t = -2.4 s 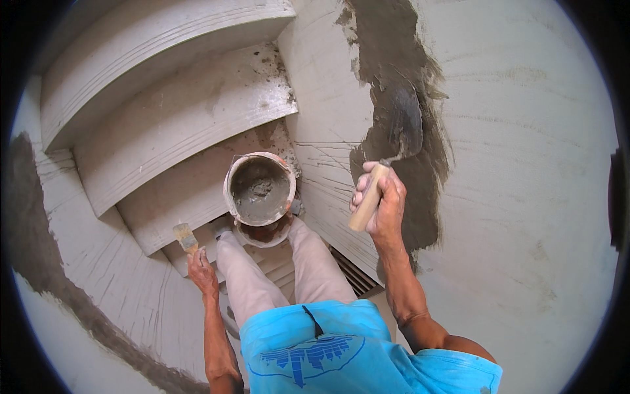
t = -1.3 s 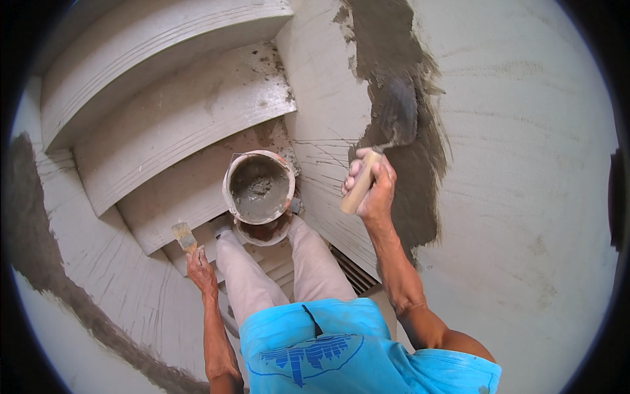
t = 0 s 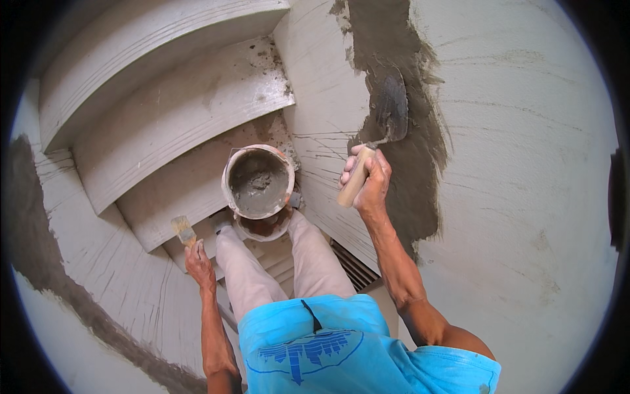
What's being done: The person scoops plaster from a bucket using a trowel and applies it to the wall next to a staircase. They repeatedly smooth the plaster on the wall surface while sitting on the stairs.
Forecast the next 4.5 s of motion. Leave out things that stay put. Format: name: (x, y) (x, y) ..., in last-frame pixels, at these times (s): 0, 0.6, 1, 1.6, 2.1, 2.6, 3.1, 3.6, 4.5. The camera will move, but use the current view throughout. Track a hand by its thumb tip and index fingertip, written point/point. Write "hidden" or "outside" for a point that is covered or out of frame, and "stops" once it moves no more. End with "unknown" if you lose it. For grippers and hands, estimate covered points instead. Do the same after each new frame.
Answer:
metal trowel with wooden handle: (384, 139) (382, 148) (380, 130) (367, 129) (381, 138) (361, 126) (373, 131) (376, 148) (382, 145)
right hand: (366, 159)/(355, 151) (365, 168)/(353, 161) (365, 150)/(353, 144) (356, 147)/(344, 142) (367, 159)/(354, 153) (348, 145)/(337, 140) (356, 151)/(346, 144) (359, 170)/(346, 161) (363, 166)/(353, 157)

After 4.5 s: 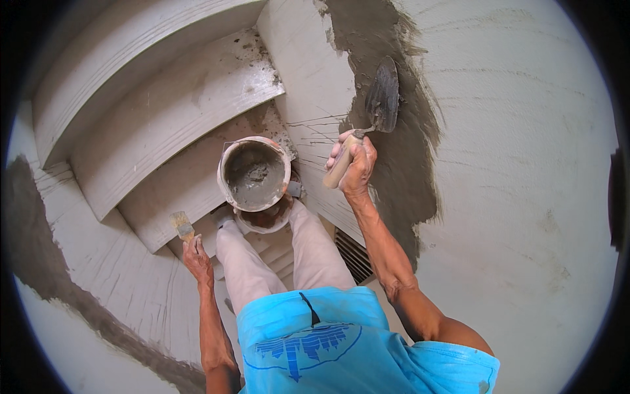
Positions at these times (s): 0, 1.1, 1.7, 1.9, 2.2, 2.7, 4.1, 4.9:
metal trowel with wooden handle: (372, 126) (384, 158) (386, 156) (378, 159) (391, 159) (386, 152) (397, 181) (369, 149)
right hand: (353, 149)/(343, 141) (362, 176)/(352, 169) (363, 175)/(353, 170) (359, 178)/(349, 172) (370, 178)/(360, 171) (369, 174)/(358, 169) (376, 198)/(366, 190) (358, 169)/(347, 167)

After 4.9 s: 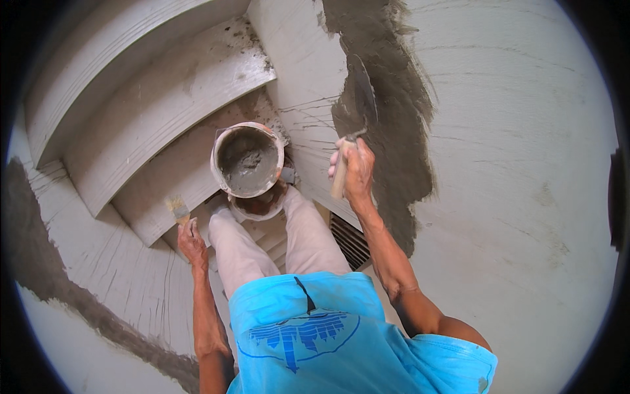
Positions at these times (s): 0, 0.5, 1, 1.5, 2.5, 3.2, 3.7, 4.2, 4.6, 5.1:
metal trowel with wooden handle: (361, 129) (380, 129) (387, 132) (393, 141) (387, 127) (377, 110) (364, 109) (374, 117) (395, 126) (396, 126)
right hand: (350, 149)/(339, 147) (359, 147)/(349, 144) (368, 150)/(357, 147) (373, 161)/(362, 155) (373, 148)/(358, 144) (367, 130)/(354, 132) (354, 128)/(343, 131) (362, 133)/(350, 136) (380, 144)/(366, 142) (382, 142)/(368, 143)

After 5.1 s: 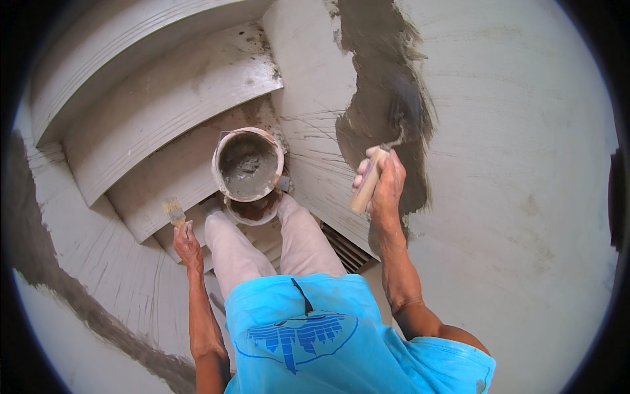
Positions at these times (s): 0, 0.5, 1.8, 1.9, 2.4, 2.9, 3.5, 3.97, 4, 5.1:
metal trowel with wooden handle: (397, 141) (398, 136) (389, 108) (384, 108) (384, 104) (391, 110) (405, 138) (387, 112) (390, 115) (395, 119)
right hand: (382, 156)/(368, 156) (384, 152)/(371, 150) (372, 121)/(358, 123) (368, 122)/(354, 124) (365, 113)/(352, 117) (374, 122)/(362, 123) (391, 151)/(376, 149) (382, 125)/(367, 127) (383, 128)/(368, 131) (378, 129)/(365, 132)

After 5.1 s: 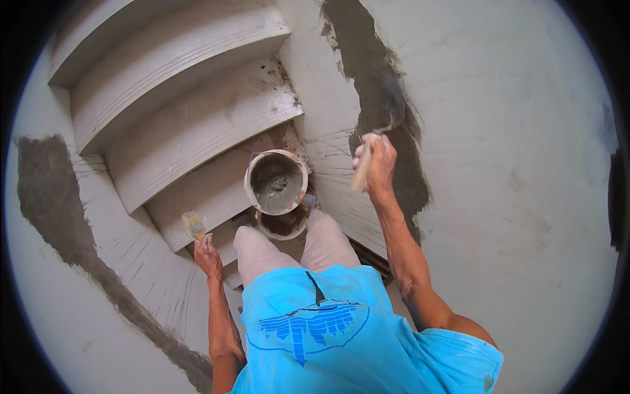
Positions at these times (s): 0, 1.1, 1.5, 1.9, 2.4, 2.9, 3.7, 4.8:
metal trowel with wooden handle: (388, 127) (401, 166) (382, 180) (397, 171) (393, 172) (377, 227) (373, 217) (381, 202)
small paintbrush: (197, 230) (195, 225) (189, 228) (182, 222) (182, 214) (175, 223) (167, 225) (170, 219)
left hand: (209, 237)/(209, 235) (207, 234)/(206, 231) (200, 237)/(199, 235) (194, 232)/(193, 231) (194, 228)/(193, 227) (187, 232)/(186, 230) (177, 235)/(179, 234) (179, 229)/(180, 228)
right hand: (374, 137)/(364, 142) (390, 177)/(379, 178) (375, 195)/(373, 199) (388, 183)/(383, 186) (384, 185)/(379, 187) (370, 241)/(375, 241) (363, 230)/(363, 231) (375, 213)/(371, 216)

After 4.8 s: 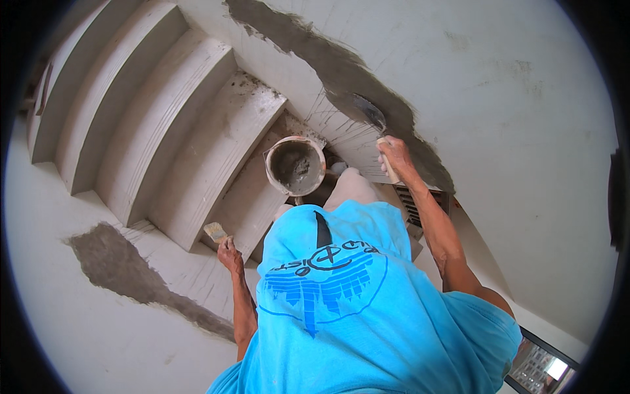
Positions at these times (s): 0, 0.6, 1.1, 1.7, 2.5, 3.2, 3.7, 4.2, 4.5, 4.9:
metal trowel with wooden handle: (381, 132) (390, 146) (403, 222) (396, 212) (364, 171) (318, 177) (308, 170) stops
small paintbrush: (219, 235) (215, 231) (214, 233) (215, 229) (227, 237) (263, 222) (276, 220) stops
left hand: (229, 240)/(231, 239) (226, 236)/(227, 235) (225, 236)/(225, 236) (226, 231)/(225, 229) (238, 240)/(238, 240) (274, 227)/(273, 225) (290, 229)/(286, 227) stops
right hand: (381, 146)/(380, 150) (387, 161)/(387, 164) (395, 229)/(398, 230) (394, 224)/(396, 224) (375, 197)/(369, 188) (341, 179)/(332, 170) (320, 166)/(313, 164) (320, 164)/(316, 165) (322, 163)/(315, 165) (328, 165)/(319, 159)

